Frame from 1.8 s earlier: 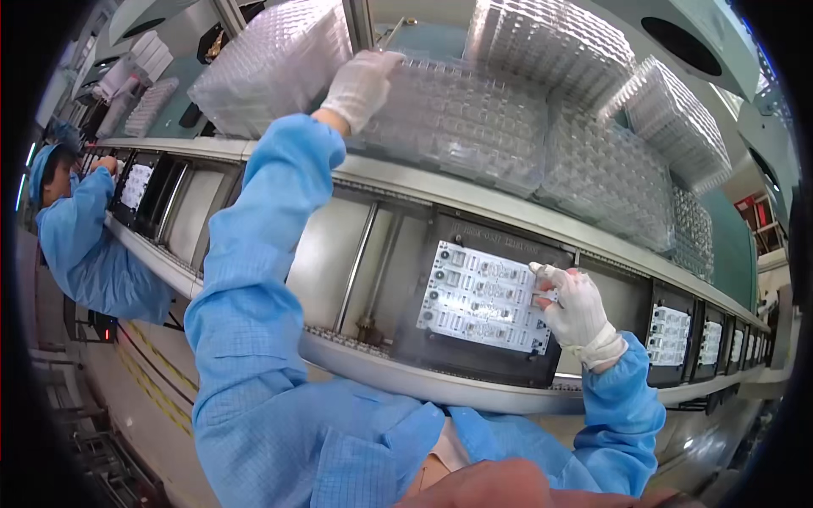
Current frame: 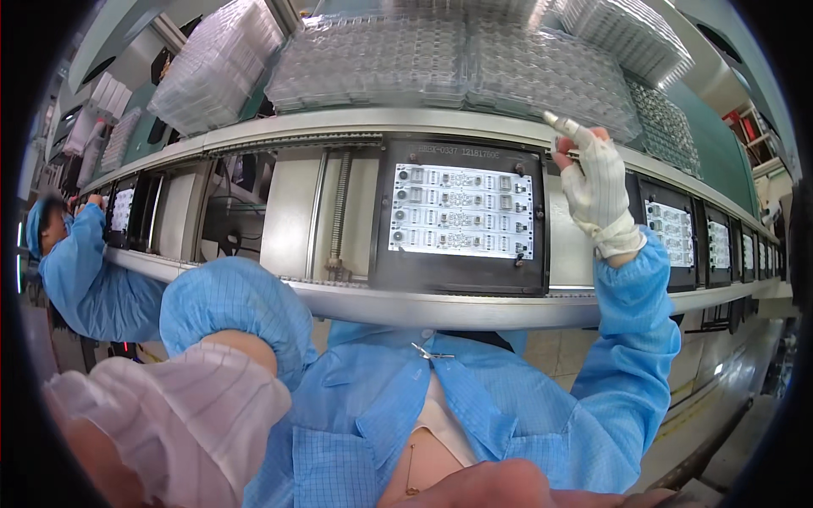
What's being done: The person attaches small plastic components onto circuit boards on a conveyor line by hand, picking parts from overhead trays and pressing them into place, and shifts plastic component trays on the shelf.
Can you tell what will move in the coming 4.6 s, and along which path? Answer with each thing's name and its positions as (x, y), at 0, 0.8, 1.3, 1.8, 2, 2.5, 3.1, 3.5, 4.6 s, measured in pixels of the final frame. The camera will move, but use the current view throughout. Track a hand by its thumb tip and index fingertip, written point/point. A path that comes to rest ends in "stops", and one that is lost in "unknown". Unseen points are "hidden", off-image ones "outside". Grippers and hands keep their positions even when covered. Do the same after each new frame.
right hand: (566, 157)/(554, 114) (510, 225)/(485, 193) (510, 215)/(483, 186) (499, 217)/(473, 196) (497, 220)/(471, 195) (517, 219)/(502, 179) (536, 198)/(544, 166) (526, 199)/(542, 172) (532, 9)/outside

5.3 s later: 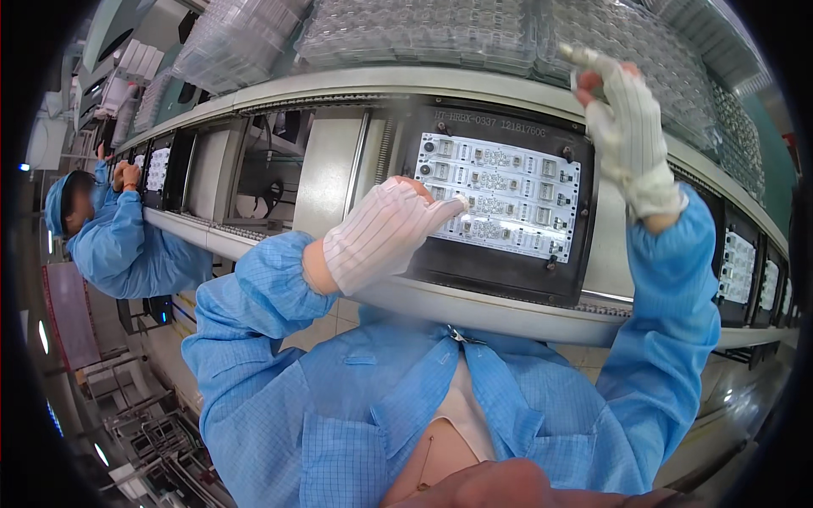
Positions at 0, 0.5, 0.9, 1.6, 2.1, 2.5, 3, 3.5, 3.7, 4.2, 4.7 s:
small plastic component: hidden (572, 168) (565, 175) (549, 237) hidden hidden hidden hidden hidden hidden hidden
left hand: (421, 226)/(461, 202) (425, 221)/(449, 196) (430, 222)/(462, 210) (449, 179)/(460, 161) (433, 192)/(454, 172) (449, 183)/(477, 162) (476, 169)/(500, 155) (481, 192)/(508, 182) (487, 213)/(503, 201) (482, 235)/(501, 222) (455, 199)/(484, 183)
right hand: (596, 90)/(575, 50) (580, 184)/(581, 144) (572, 196)/(572, 152) (568, 250)/(543, 207) (574, 252)/(546, 212) (563, 254)/(541, 225) (568, 191)/(549, 158) (568, 213)/(552, 183) (577, 216)/(563, 185) (575, 250)/(557, 218) (609, 215)/(585, 182)

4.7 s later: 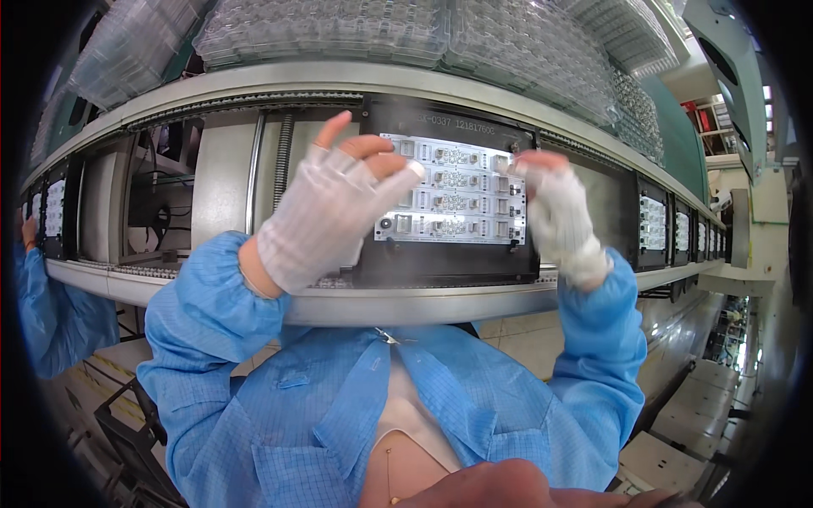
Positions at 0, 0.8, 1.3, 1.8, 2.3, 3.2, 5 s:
black carrier with white circuit board: (451, 190) (451, 190) (451, 190) (451, 190) (451, 190) (529, 211) (569, 205)
left hand: (378, 198)/(411, 177) (345, 163)/(381, 142) (359, 170)/(384, 142) (379, 178)/(401, 157) (378, 191)/(401, 172) (442, 198)/(440, 181) (73, 231)/(73, 236)
right hand: (530, 193)/(505, 166) (509, 119)/(489, 80) (519, 163)/(494, 123) (465, 137)/(427, 94) (446, 109)/(406, 79) (576, 193)/(583, 160) (529, 183)/(534, 159)

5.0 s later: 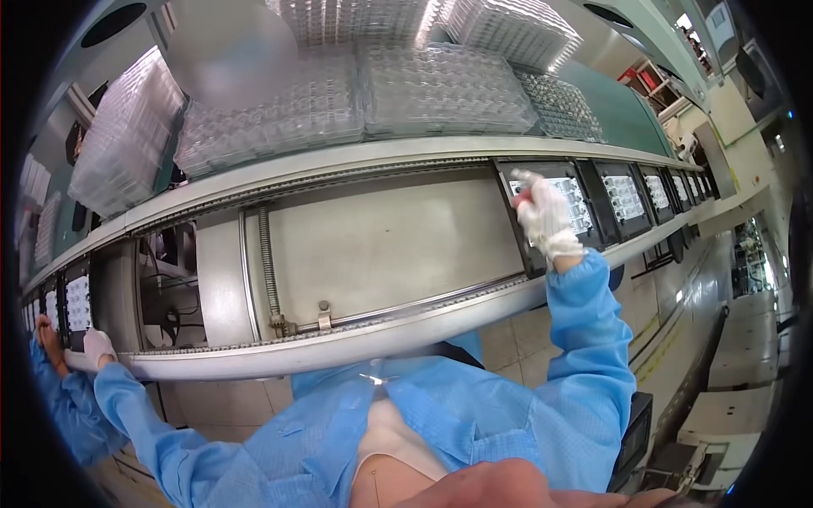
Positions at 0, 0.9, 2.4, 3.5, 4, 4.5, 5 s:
black carrier with white circuit board: (79, 305) (44, 310) (320, 252) stops
small plastic component: hidden hidden (368, 163) (368, 198) (367, 208) (383, 205) (372, 211)
left hand: (96, 328)/(96, 333) (109, 354)/(108, 342) (274, 183)/(290, 162) (282, 242)/(297, 228) (298, 231)/(313, 208) (323, 232)/(335, 209) (301, 203)/(312, 183)
right hand: (519, 202)/(517, 181) (266, 128)/(262, 108) (416, 172)/(402, 146) (392, 207)/(384, 183) (407, 212)/(375, 180) (430, 204)/(391, 185) (425, 229)/(396, 213)

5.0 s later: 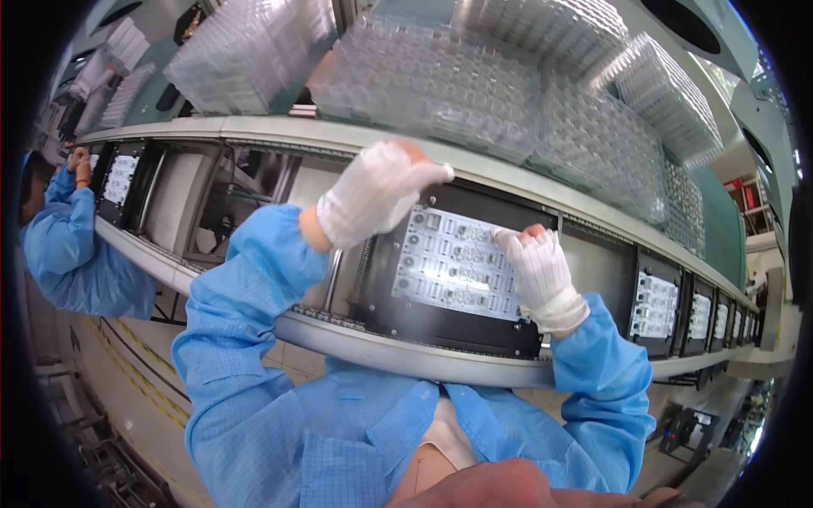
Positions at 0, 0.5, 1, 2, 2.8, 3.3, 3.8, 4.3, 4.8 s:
small plastic component: hidden hidden hidden (538, 200) (514, 218) (501, 246) (458, 256) stops
left hand: (417, 182)/(440, 168) (403, 42)/(417, 37) (365, 107)/(394, 88) (379, 230)/(406, 218) (377, 243)/(401, 238) (393, 235)/(416, 225) (401, 224)/(426, 206) (394, 238)/(420, 221) (387, 170)/(414, 155)
right hand: (517, 257)/(499, 231) (562, 195)/(547, 163) (604, 122)/(599, 97) (538, 208)/(540, 177) (516, 231)/(519, 199) (510, 258)/(504, 215) (526, 259)/(502, 222) (532, 267)/(505, 238) (520, 278)/(503, 246)

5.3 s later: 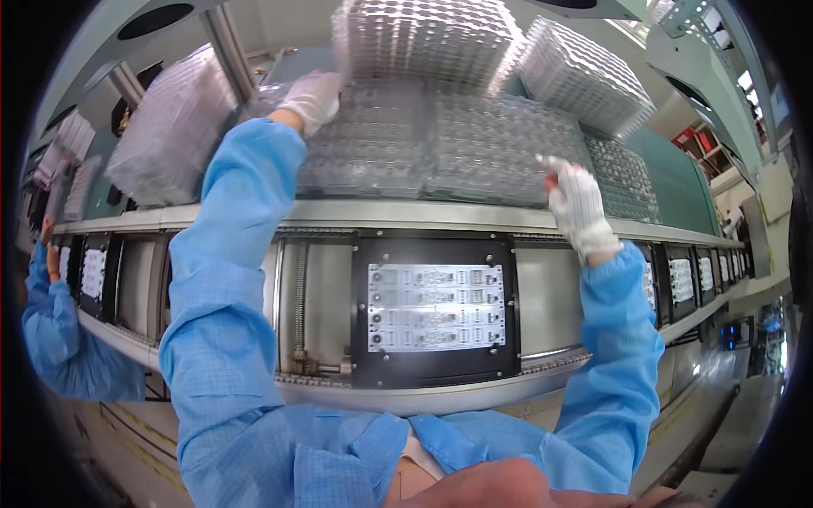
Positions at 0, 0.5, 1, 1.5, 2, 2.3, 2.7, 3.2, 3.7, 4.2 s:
small plastic component: hidden hidden hidden hidden (495, 214) (484, 216) (472, 224) (466, 233) (453, 306) hidden
left hand: (329, 92)/(336, 87) (376, 185)/(390, 173) (388, 263)/(400, 245) (379, 259)/(390, 240) (355, 296)/(367, 280) (356, 303)/(372, 290) (353, 305)/(367, 290) (348, 313)/(367, 304) (345, 286)/(355, 268) (337, 288)/(351, 276)
right hand: (555, 183)/(543, 158) (558, 118)/(547, 99) (554, 180)/(558, 157) (536, 207)/(545, 189) (491, 219)/(500, 201) (484, 222)/(489, 204) (473, 230)/(479, 210) (467, 240)/(473, 219) (467, 312)/(450, 279) (473, 315)/(445, 294)

